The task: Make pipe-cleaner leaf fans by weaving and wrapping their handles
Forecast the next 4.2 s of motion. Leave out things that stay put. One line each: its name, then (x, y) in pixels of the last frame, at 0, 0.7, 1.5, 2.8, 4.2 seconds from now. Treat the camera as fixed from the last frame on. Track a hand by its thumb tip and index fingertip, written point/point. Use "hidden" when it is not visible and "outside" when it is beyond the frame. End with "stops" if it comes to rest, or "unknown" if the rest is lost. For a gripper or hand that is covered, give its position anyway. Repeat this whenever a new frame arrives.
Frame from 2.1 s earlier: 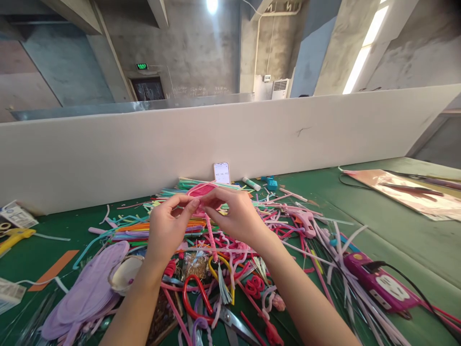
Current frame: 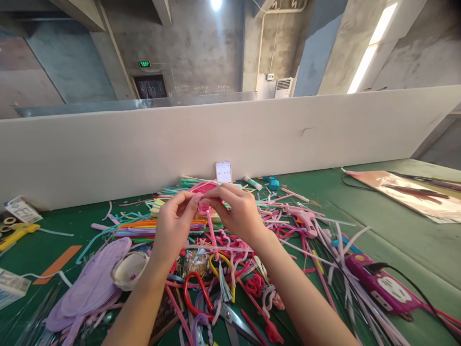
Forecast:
small pink looped pipe-cleaner ornament: (202, 204) (202, 200) (200, 197) (186, 205) hidden
left hand: (202, 195)/(201, 207) (208, 207)/(202, 206) (198, 192)/(197, 192) (191, 196)/(190, 201) (198, 208)/(197, 217)
right hand: (207, 198)/(202, 203) (215, 199)/(204, 207) (200, 197)/(202, 194) (242, 227)/(236, 229) (224, 232)/(222, 233)

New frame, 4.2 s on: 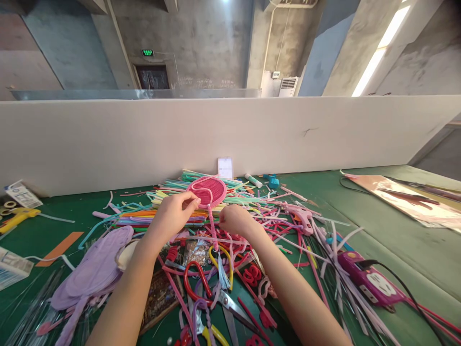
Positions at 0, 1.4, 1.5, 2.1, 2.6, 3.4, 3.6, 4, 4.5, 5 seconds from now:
small pink looped pipe-cleaner ornament: hidden hidden hidden hidden hidden hidden (210, 208) (211, 205) (198, 206) (206, 197)
short dark pink pipe cleaner: hidden hidden hidden hidden hidden (223, 204) (215, 202) (210, 209) (216, 204) (203, 221)
left hand: (202, 200)/(200, 208) (201, 215)/(197, 224) (200, 214)/(195, 222) (200, 216)/(193, 225) (200, 212)/(193, 220) (205, 208)/(203, 207) (216, 207)/(214, 217) (217, 206)/(214, 220) (200, 207)/(197, 214) (217, 204)/(211, 208)
right hand: (224, 225)/(222, 226) (228, 207)/(219, 205) (222, 208)/(217, 206) (225, 205)/(229, 208) (226, 223)/(226, 226) (229, 198)/(232, 208) (220, 194)/(222, 203) (213, 189)/(215, 197) (231, 176)/(232, 184) (209, 192)/(209, 194)

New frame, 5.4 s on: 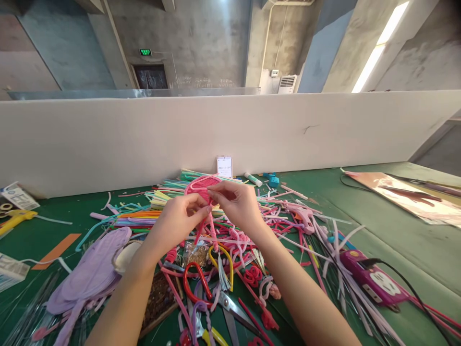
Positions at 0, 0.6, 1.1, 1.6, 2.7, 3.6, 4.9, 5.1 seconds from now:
short dark pink pipe cleaner: (201, 223) (199, 223) (200, 207) (201, 205) (202, 202) stops
left hand: (214, 207)/(210, 212) (211, 207)/(208, 213) (203, 205)/(202, 209) (202, 201)/(203, 205) stops
right hand: (210, 193)/(207, 193) (207, 194)/(201, 194) (208, 195)/(202, 196) (205, 191)/(202, 200) (207, 184)/(206, 206) (209, 186)/(213, 207) (210, 180)/(213, 208) (208, 182)/(205, 207)

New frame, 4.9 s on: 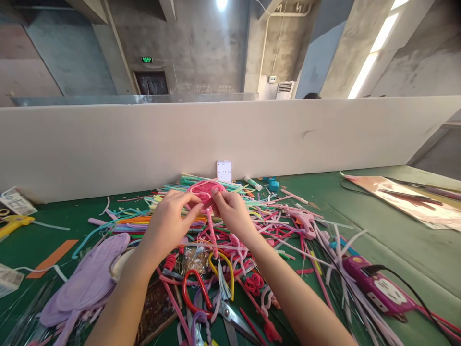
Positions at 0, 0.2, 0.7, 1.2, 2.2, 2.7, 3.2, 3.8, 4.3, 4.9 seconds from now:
small pink looped pipe-cleaner ornament: (209, 198) (206, 201) (204, 201) (204, 203) (205, 201) (206, 202) (207, 200) (207, 201) (199, 200) (204, 203)
left hand: (201, 204)/(201, 208) (200, 205)/(201, 209) (200, 208)/(198, 216) (195, 212)/(195, 219) (201, 210)/(196, 219) (204, 208)/(201, 214) (210, 204)/(210, 211) (215, 210)/(210, 219) (198, 191)/(198, 204) (209, 202)/(206, 209)
right hand: (210, 185)/(213, 214) (208, 187)/(205, 213) (207, 197)/(211, 215) (210, 203)/(213, 216) (205, 195)/(209, 216) (206, 203)/(211, 218) (205, 198)/(213, 215) (205, 197)/(215, 215) (203, 191)/(205, 207) (202, 192)/(204, 210)

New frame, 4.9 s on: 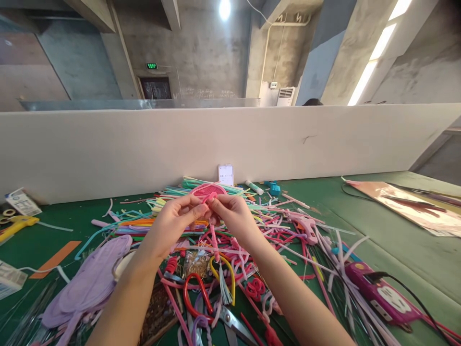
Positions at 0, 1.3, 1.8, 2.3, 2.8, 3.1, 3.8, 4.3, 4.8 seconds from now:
small pink looped pipe-cleaner ornament: (207, 206) (204, 206) (203, 205) (206, 207) (206, 208) (204, 211) (205, 219) (203, 218) (209, 213)
short dark pink pipe cleaner: (205, 210) (203, 210) (202, 210) (205, 212) (206, 213) (203, 216) (204, 222) (202, 221) (209, 218)
left hand: (212, 205)/(209, 212) (208, 202)/(202, 202) (201, 199)/(204, 201) (201, 201)/(204, 201) (201, 202)/(206, 205) (200, 204)/(208, 207) (201, 212)/(203, 219) (200, 209)/(203, 215) (201, 209)/(212, 211)
right hand: (205, 195)/(207, 213) (204, 196)/(207, 204) (206, 195)/(207, 202) (208, 198)/(209, 207) (209, 198)/(208, 208) (209, 205)/(209, 216) (202, 219)/(211, 220) (203, 218)/(208, 219) (213, 210)/(216, 219)

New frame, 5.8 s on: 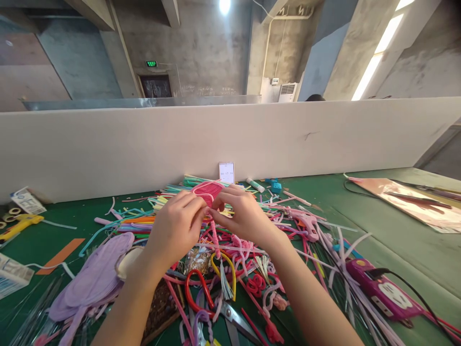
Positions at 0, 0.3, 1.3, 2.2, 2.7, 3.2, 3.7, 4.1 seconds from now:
small pink looped pipe-cleaner ornament: (207, 212) (202, 208) (209, 207) (210, 207) (203, 208) (204, 205) stops
left hand: (205, 207)/(205, 215) (203, 201)/(202, 208) (197, 204)/(206, 203) (205, 203)/(210, 206) (204, 205)/(205, 211) (202, 198)/(203, 205) (200, 195)/(201, 201) (205, 198)/(197, 199)
right hand: (210, 210)/(216, 216) (206, 203)/(209, 209) (210, 199)/(211, 213) (213, 198)/(220, 211) (202, 203)/(210, 214) (210, 188)/(210, 209) (205, 193)/(210, 203) (205, 196)/(206, 207)

